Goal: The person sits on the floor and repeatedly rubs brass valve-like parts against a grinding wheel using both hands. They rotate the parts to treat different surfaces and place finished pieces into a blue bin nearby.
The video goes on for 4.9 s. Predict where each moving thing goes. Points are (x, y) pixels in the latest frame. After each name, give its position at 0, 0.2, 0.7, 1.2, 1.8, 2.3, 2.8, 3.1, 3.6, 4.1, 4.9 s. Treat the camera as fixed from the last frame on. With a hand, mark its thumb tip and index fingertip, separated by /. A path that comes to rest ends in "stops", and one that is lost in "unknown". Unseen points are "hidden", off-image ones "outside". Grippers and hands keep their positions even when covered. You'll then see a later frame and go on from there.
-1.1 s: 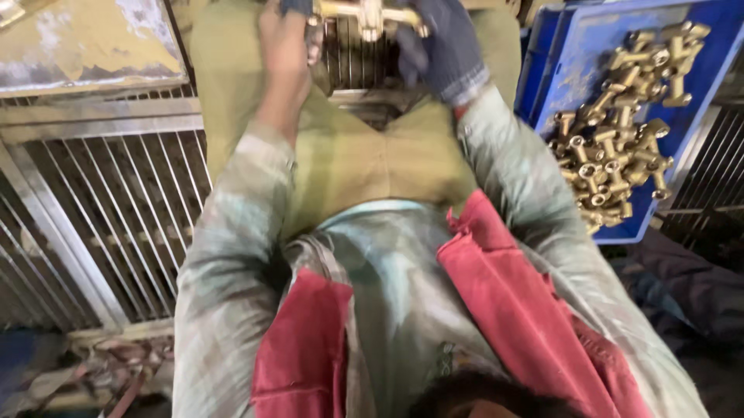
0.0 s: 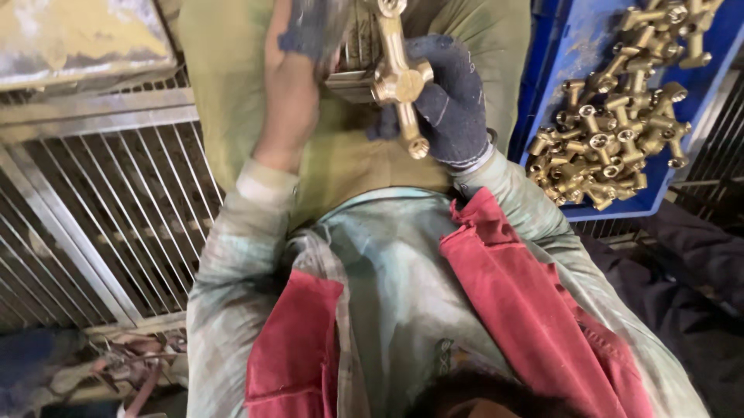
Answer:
brass cross-shaped valve body: (402, 84) (381, 54) outside (356, 7) (343, 77) outside outside stops
left hand: (329, 33)/(334, 6) (342, 73)/(349, 34) (317, 16)/(322, 1) (319, 27)/(329, 6) (272, 40)/(273, 18) outside (94, 60)/(86, 51) (100, 44)/(95, 30) outside (253, 3)/(267, 3) (307, 58)/(334, 53)
right hand: (408, 92)/(407, 62) (391, 68)/(397, 29) (366, 5)/(374, 3) unknown

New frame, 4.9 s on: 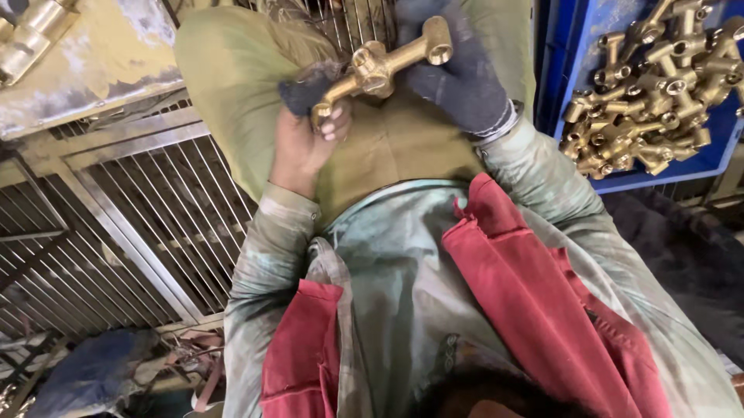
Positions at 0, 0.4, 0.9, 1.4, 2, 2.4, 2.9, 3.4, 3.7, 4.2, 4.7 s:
brass cross-shaped valve body: (374, 69) (375, 54) (379, 75) (375, 86) (389, 115) (373, 107) (389, 97) (351, 22) (342, 24) (348, 14) (363, 60)
left hand: (307, 82)/(332, 72) (349, 93)/(335, 59) (341, 103)/(323, 80) (299, 76)/(316, 62) (269, 69)/(295, 63) (337, 119)/(339, 109) (345, 117)/(351, 73) (314, 34)/(321, 23) (311, 43)/(310, 26) (317, 32)/(324, 16) (298, 68)/(306, 51)
right hand: (413, 79)/(415, 13) (421, 18)/outside (460, 68)/(429, 37) (435, 104)/(438, 46) (409, 109)/(374, 93) (433, 140)/(401, 76) (397, 108)/(400, 66) unknown

